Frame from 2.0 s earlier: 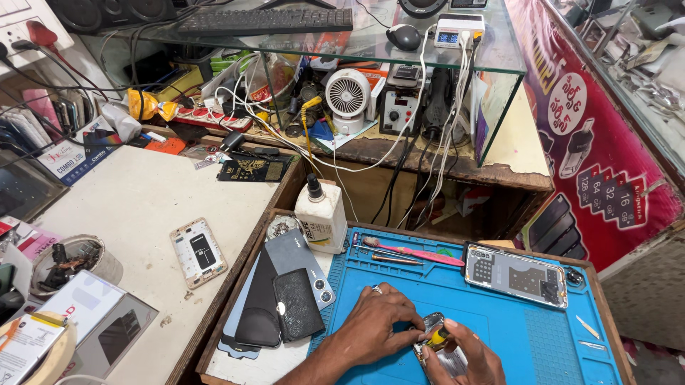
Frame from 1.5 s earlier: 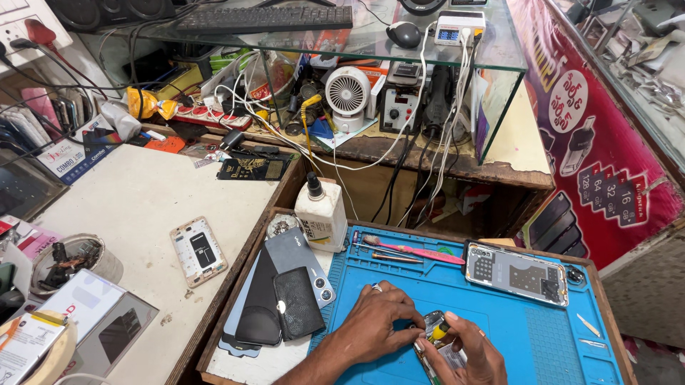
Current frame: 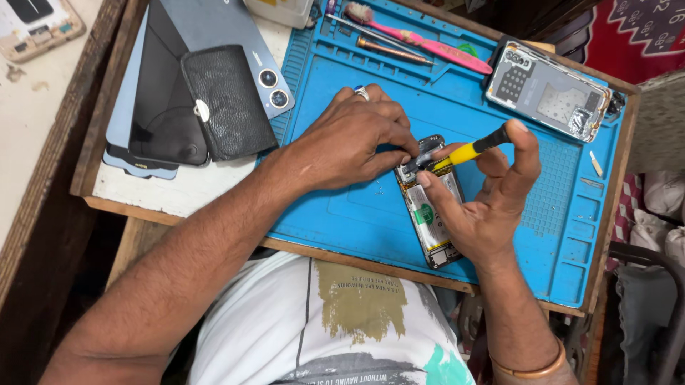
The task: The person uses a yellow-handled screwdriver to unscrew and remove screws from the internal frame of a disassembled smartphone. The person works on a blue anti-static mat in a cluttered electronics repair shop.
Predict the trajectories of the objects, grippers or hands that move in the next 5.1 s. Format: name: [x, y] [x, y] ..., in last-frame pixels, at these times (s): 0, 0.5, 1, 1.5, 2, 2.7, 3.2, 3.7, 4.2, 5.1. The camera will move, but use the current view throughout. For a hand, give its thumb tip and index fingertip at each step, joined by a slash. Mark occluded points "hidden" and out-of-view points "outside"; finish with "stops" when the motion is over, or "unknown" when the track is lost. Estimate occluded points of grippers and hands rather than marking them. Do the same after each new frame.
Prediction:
yellow and black screwdriver: [462, 154] [476, 154] [487, 152] [556, 142] [492, 152] [489, 138] [507, 138] [517, 140] [524, 147] [528, 150]
opened smartphone with exposed battery: [432, 203] [432, 204] [435, 204] [434, 203] [434, 203] [434, 203] [434, 203] [446, 201] [446, 202] [459, 192]
left hand: [401, 165]/[409, 158] [403, 167]/[410, 158] [409, 199]/[404, 188] [376, 193]/[373, 178] [392, 182]/[400, 144] [384, 192]/[401, 148] [380, 191]/[399, 152] [410, 174]/[418, 145] [410, 167]/[425, 143] [400, 222]/[426, 150]
right hand: [429, 176]/[506, 124] [439, 170]/[528, 134] [448, 170]/[549, 133] [505, 159]/[622, 139] [460, 163]/[556, 141] [459, 157]/[530, 112] [472, 153]/[558, 116] [483, 158]/[579, 118] [489, 160]/[583, 122] [494, 167]/[596, 128]

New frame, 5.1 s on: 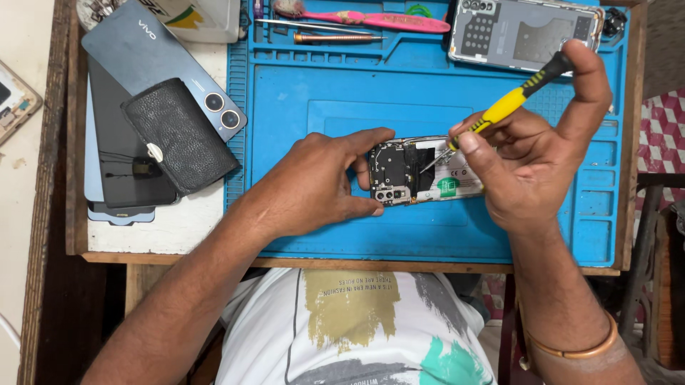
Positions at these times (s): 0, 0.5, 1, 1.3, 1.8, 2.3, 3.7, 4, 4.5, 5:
yellow and black screwdriver: [503, 107] [481, 123] [473, 155] [454, 161] [456, 160] [445, 170] [420, 171] [425, 169] [419, 153] [425, 148]
opened smartphone with exposed battery: [439, 169] [437, 172] [445, 162] [445, 162] [447, 162] [446, 160] [444, 158] [445, 161] [443, 155] [444, 148]
left hand: [379, 216]/[393, 132] [378, 220]/[389, 141] [391, 219]/[387, 141] [392, 220]/[387, 141] [392, 219]/[387, 141] [393, 218]/[390, 138] [386, 213]/[387, 138] [389, 216]/[387, 140] [388, 205]/[383, 135] [381, 186]/[385, 132]
right hand: [470, 134]/[577, 62] [453, 148]/[539, 73] [448, 171]/[522, 110] [432, 181]/[497, 122] [434, 182]/[498, 119] [423, 190]/[473, 134] [409, 198]/[437, 148] [404, 193]/[447, 137] [399, 174]/[438, 118] [404, 159]/[444, 112]

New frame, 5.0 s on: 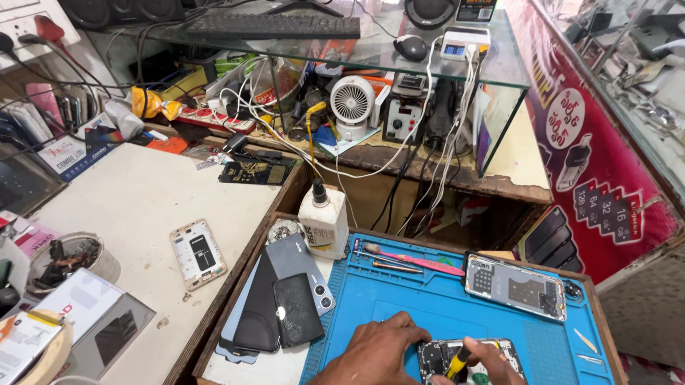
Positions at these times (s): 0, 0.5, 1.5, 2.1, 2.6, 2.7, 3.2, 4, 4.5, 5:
yellow and black screwdriver: [457, 364] [457, 366] [449, 357] [450, 358] [469, 367] [470, 369] [471, 377] [488, 358] [481, 361] [475, 375]
left hand: outside/[423, 341] outside/[423, 339] [412, 352]/[420, 337] [412, 347]/[426, 334] outside/[432, 345] outside/[434, 345] stops
right hand: [440, 372]/[469, 334] [443, 375]/[458, 333] [441, 365]/[446, 327] [441, 358]/[453, 323] outside/[481, 333] outside/[485, 338] outside/[484, 349] [476, 384]/[511, 328] outside/[504, 334] outside/[490, 347]

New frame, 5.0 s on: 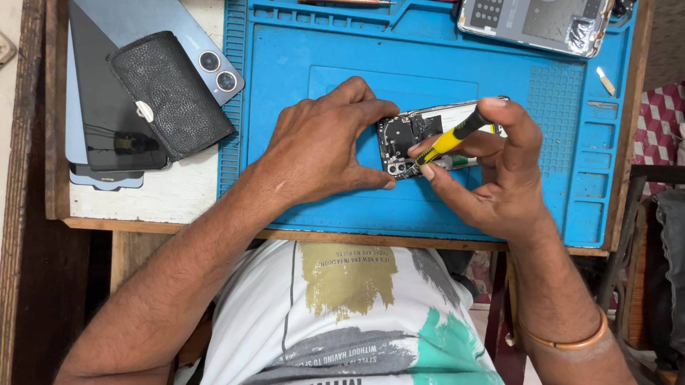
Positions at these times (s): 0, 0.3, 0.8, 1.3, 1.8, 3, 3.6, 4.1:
yellow and black screwdriver: [446, 142] [447, 144] [442, 147] [427, 136] [414, 138] [414, 138] [419, 138] [437, 142]
left hand: [387, 190]/[395, 113] [387, 192]/[393, 112] [386, 191]/[394, 114] [386, 183]/[389, 107] [382, 187]/[382, 115] [381, 187]/[380, 117] [384, 187]/[387, 108] [386, 192]/[391, 115]
right hand: [427, 170]/[480, 102] [415, 169]/[476, 106] [427, 167]/[472, 106] [407, 161]/[448, 105] [404, 160]/[427, 108] [403, 168]/[428, 109] [406, 174]/[437, 104] [414, 169]/[463, 97]

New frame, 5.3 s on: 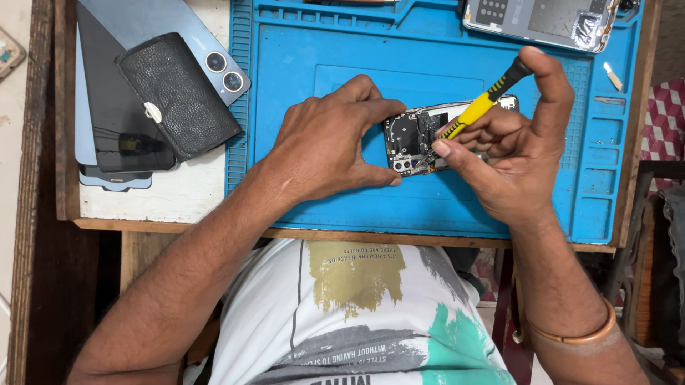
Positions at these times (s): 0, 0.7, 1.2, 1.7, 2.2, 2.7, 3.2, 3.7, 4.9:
yellow and black screwdriver: [477, 108] [463, 114] [421, 142] [421, 125] [419, 131] [416, 128] [433, 124] [445, 131] [454, 139]
left hand: [391, 188]/[401, 111] [394, 188]/[403, 110] [390, 178]/[394, 102] [384, 173]/[387, 103] [384, 175]/[384, 106] [383, 176]/[383, 108] [388, 179]/[390, 107] [393, 186]/[398, 109] [391, 188]/[400, 109]
right hand: [444, 139]/[529, 64] [434, 146]/[508, 71] [416, 167]/[439, 116] [404, 143]/[443, 94] [394, 153]/[435, 101] [401, 151]/[432, 98] [411, 155]/[458, 80] [427, 163]/[478, 83] [435, 165]/[486, 100]

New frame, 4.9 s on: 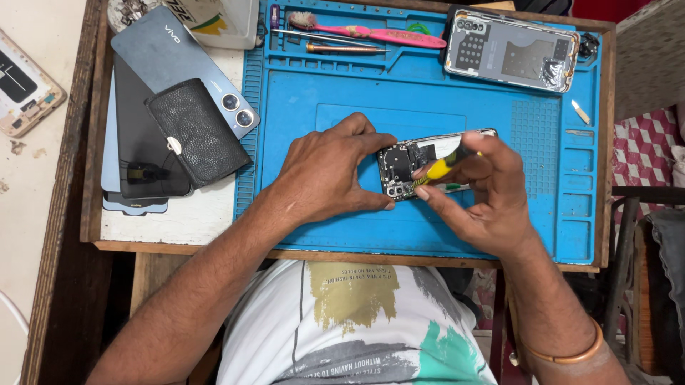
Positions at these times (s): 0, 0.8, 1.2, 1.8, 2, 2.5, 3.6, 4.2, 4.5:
yellow and black screwdriver: [440, 169] [428, 177] [440, 160] [447, 161] [449, 162] [445, 160] [418, 158] [412, 152] [406, 160]
left hand: [386, 213]/[393, 142] [386, 210]/[393, 140] [389, 207]/[395, 138] [388, 207]/[392, 140] [388, 208]/[394, 141] [387, 210]/[393, 140] [389, 209]/[384, 135] [391, 196]/[385, 133] [391, 196]/[388, 133]
right hand: [425, 193]/[465, 136] [411, 195]/[449, 152] [418, 189]/[465, 126] [419, 191]/[470, 129] [426, 186]/[479, 131] [413, 186]/[474, 127] [409, 189]/[437, 128] [398, 175]/[429, 119] [399, 175]/[415, 136]

